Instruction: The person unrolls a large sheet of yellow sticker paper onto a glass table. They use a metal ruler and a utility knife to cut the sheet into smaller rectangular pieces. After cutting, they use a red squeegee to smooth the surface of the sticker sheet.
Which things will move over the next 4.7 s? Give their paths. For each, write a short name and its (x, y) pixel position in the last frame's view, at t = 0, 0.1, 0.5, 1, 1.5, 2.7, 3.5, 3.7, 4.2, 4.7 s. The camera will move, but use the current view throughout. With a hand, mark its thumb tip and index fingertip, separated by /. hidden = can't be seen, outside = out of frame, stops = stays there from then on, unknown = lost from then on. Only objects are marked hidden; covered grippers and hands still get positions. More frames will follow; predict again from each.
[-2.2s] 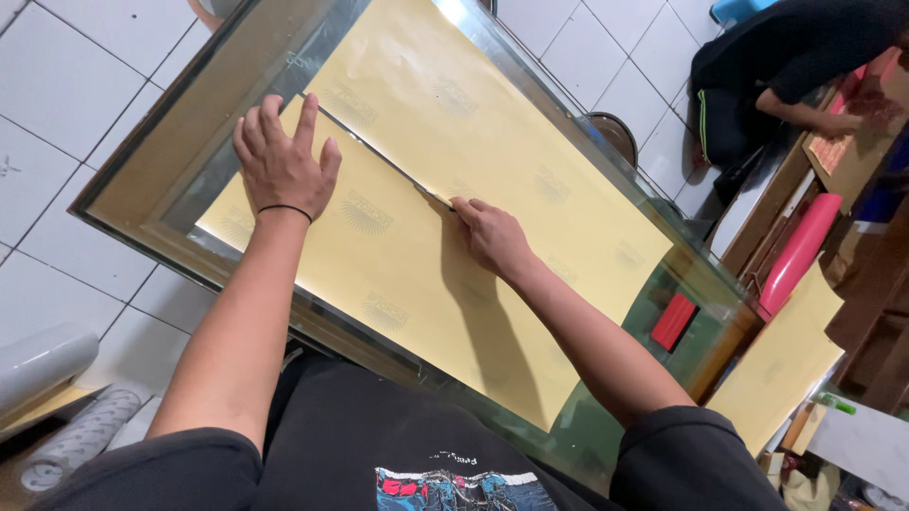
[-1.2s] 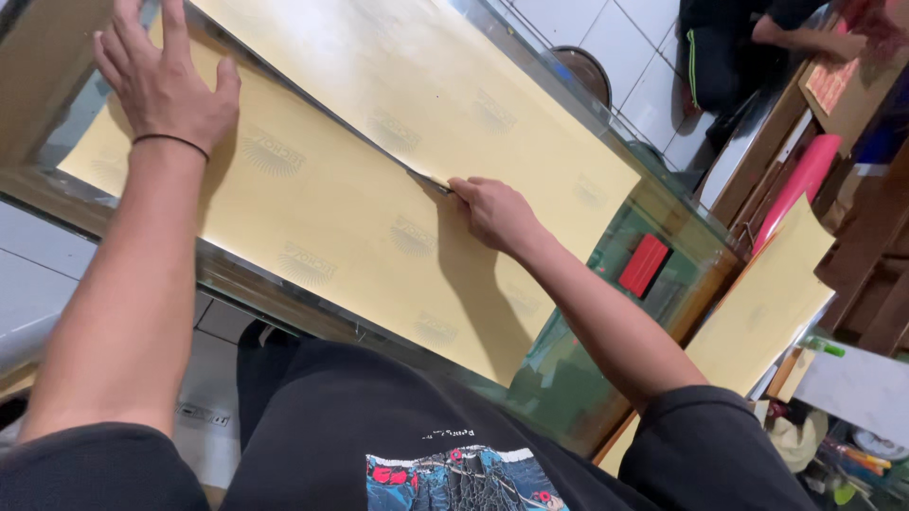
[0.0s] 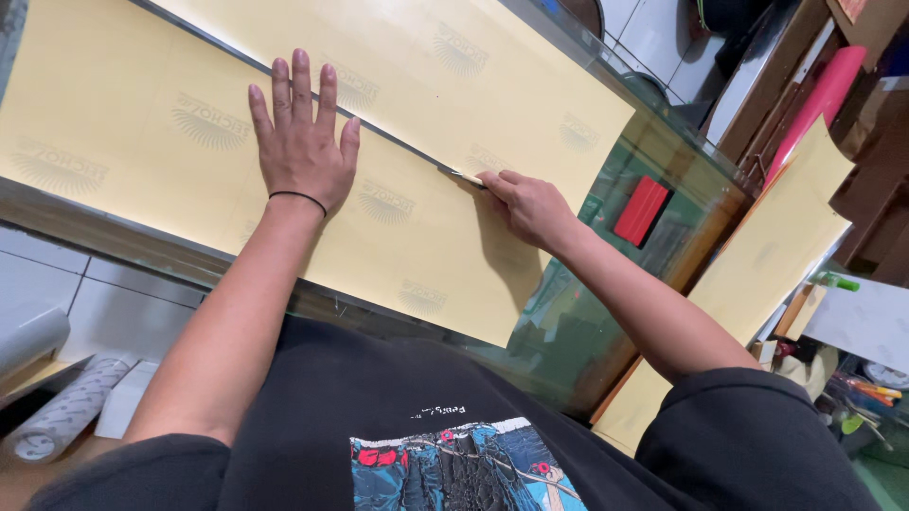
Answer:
yellow utility knife: (476, 180) (481, 186) (511, 199) (548, 220) (575, 236) (599, 155) (626, 136) (661, 167) (717, 210) (677, 200)
yellow sticker sheet with red logos: (263, 177) (263, 177) (263, 177) (263, 177) (263, 177) (263, 177) (263, 177) (263, 177) (263, 177) (155, 212)
plain yellow sticker sheet: (398, 64) (398, 64) (398, 64) (398, 64) (398, 64) outside outside outside outside outside
left hand: (356, 121)/(327, 62) (357, 120)/(329, 62) (360, 121)/(333, 63) (362, 123)/(336, 63) (363, 124)/(337, 63) (380, 127)/(337, 63) (237, 163)/(154, 134) (198, 153)/(116, 126) (163, 157)/(115, 137) (320, 152)/(295, 106)
right hand: (489, 193)/(478, 176) (495, 198)/(485, 180) (525, 211)/(516, 195) (561, 232)/(551, 215) (586, 247)/(579, 232) (569, 165)/(575, 170) (582, 129)/(576, 137) (627, 155)/(619, 159) (707, 181)/(700, 179) (671, 181)/(659, 200)

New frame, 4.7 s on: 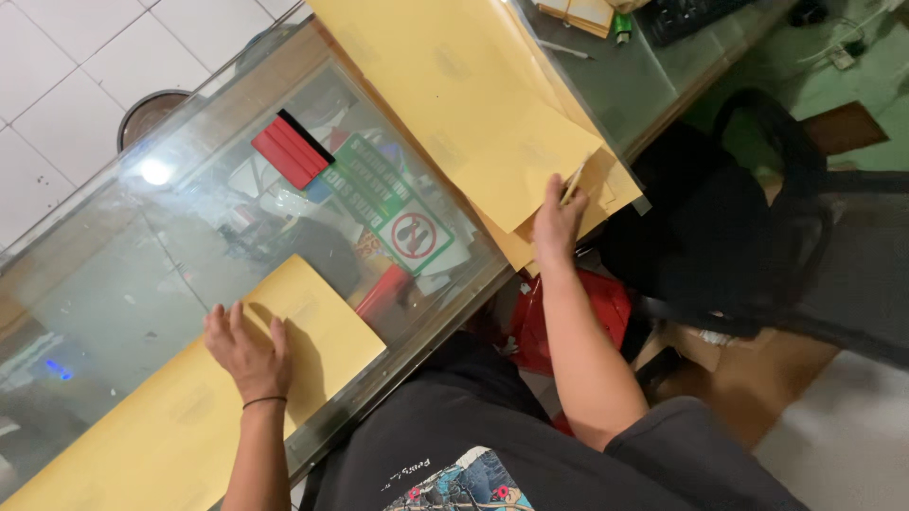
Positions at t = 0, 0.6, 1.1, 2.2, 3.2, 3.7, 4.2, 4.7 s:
yellow utility knife: (572, 185) (288, 270) (200, 335) (249, 381) (461, 325) (443, 292) (483, 263) (482, 319)
yellow sticker sheet with red logos: (178, 433) (183, 441) (219, 427) (163, 389) (86, 485) stops
plain yellow sticker sheet: (433, 71) (238, 195) stops
long metal ruler: hidden hidden hidden hidden (563, 206) (481, 187) (504, 197) (494, 254)
left hand: (277, 320)/(239, 302) (211, 364)/(157, 352) (156, 433)/(117, 419) (163, 476)/(121, 471) (467, 309)/(473, 302) (448, 290)/(449, 302) (495, 262)/(481, 266) (492, 294)/(501, 289)
right hand: (551, 176)/(564, 190) (309, 276)/(309, 245) (268, 323)/(252, 302) (290, 352)/(281, 344) (623, 292)/(632, 280) (564, 273)/(576, 269) (605, 337)/(631, 341) (582, 401)/(600, 412)

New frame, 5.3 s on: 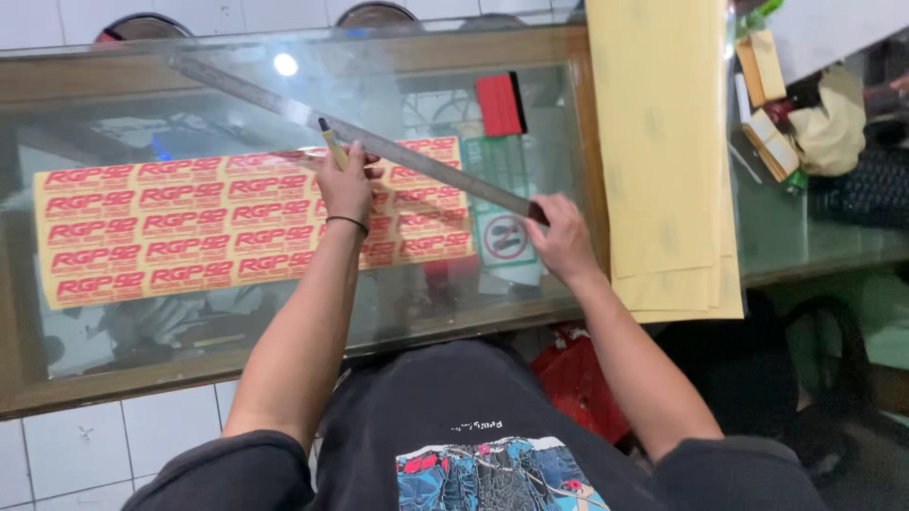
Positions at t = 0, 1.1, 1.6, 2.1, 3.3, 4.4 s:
yellow utility knife: (335, 148) (272, 100) stops
long metal ruler: (355, 138) (220, 83) stops
red squeegee: (500, 104) (497, 79) (295, 144) (451, 144) (298, 158) (381, 120)
left hand: (357, 143)/(358, 150) (242, 150)/(222, 126) (252, 200)/(237, 167) (250, 194)/(231, 164) (250, 194)/(235, 165) (258, 208)/(253, 185)
right hand: (524, 222)/(530, 202) (486, 97)/(533, 70) (299, 162)/(315, 150) (461, 143)/(479, 143) (316, 182)/(326, 161) (392, 141)/(406, 138)

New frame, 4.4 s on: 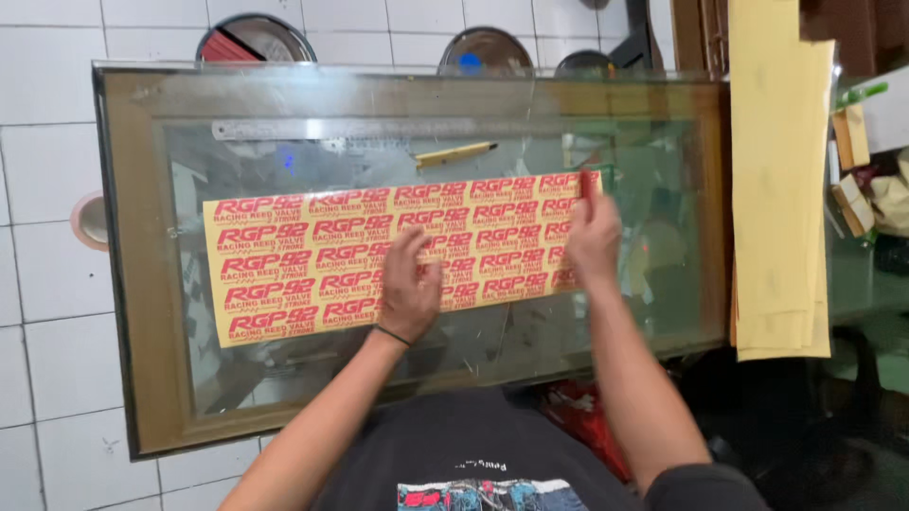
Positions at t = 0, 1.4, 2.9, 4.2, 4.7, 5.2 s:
red squeegee: (588, 194) (461, 263) (332, 271) (375, 211) (542, 233) (627, 251)
left hand: (437, 262)/(431, 237) (473, 264)/(453, 270) (331, 266)/(348, 280) (320, 315)/(297, 294) (345, 286)/(341, 271) (393, 260)/(382, 229)
right hand: (571, 206)/(575, 201) (511, 233)/(520, 214) (364, 325)/(342, 257) (363, 224)/(380, 226) (518, 231)/(537, 219) (621, 249)/(641, 244)

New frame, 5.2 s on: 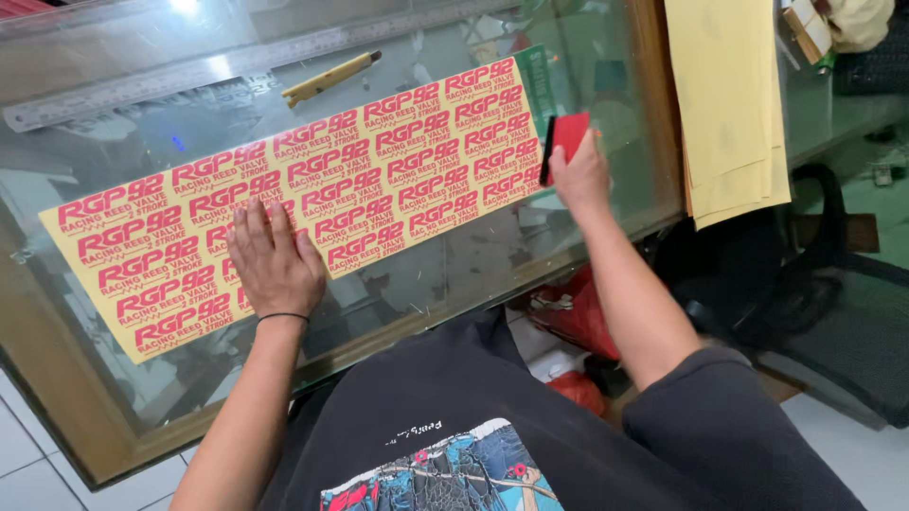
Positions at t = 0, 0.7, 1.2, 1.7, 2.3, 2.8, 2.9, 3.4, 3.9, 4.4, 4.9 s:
red squeegee: (565, 149) (451, 92) (436, 117) (298, 163) (264, 179) (43, 232) (32, 235) (414, 192) (231, 271) (263, 273) (528, 129)
left hand: (304, 233)/(277, 203) (300, 235)/(275, 205) (296, 230)/(269, 201) (235, 245)/(209, 227) (154, 285)/(98, 269) (118, 304)/(50, 287) (110, 301)/(45, 292) (120, 301)/(79, 283) (101, 304)/(71, 285) (119, 293)/(76, 288) (125, 288)/(95, 287)
right hand: (558, 148)/(580, 136) (466, 109)/(454, 81) (425, 115)/(440, 123) (278, 173)/(301, 178) (248, 186)/(291, 199) (36, 245)/(95, 243) (20, 247)/(70, 247) (397, 193)/(419, 217) (219, 282)/(265, 279) (258, 280)/(286, 282) (524, 137)/(529, 121)

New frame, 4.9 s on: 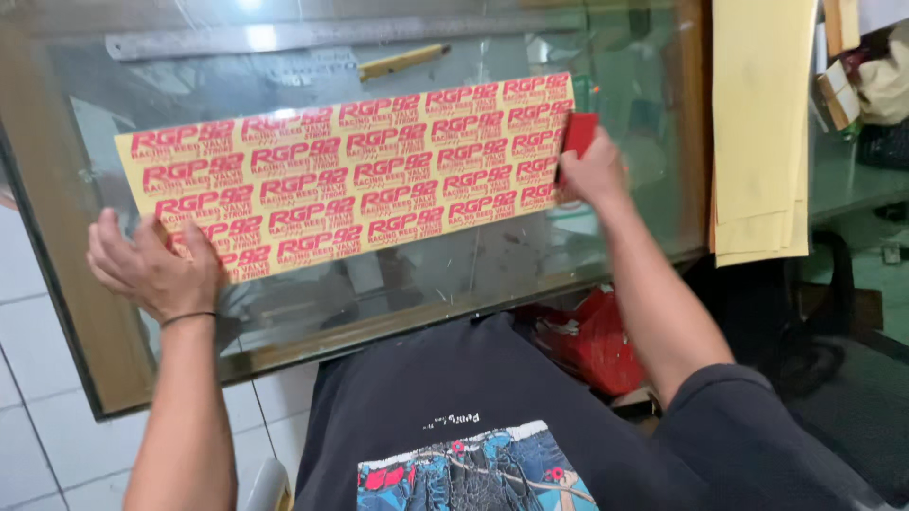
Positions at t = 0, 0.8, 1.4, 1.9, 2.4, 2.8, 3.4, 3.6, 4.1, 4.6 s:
yellow utility knife: (402, 61) (402, 61) (392, 69) (423, 130) (435, 222) (441, 224) hidden hidden hidden (453, 245)
red squeegee: (577, 145) (586, 77) (395, 193) stops
left hand: (183, 224)/(155, 218) (362, 212)/(336, 179) (368, 213)/(334, 180) (373, 211)/(337, 179) stops
right hand: (571, 152)/(577, 138) (587, 90)/(588, 77) (370, 71)/(381, 27) (420, 144)/(423, 121) (438, 225)/(430, 229) (441, 232)/(435, 247) (415, 259)/(450, 260) (410, 259)/(447, 256) (413, 258)/(442, 251) (451, 260)/(454, 241)

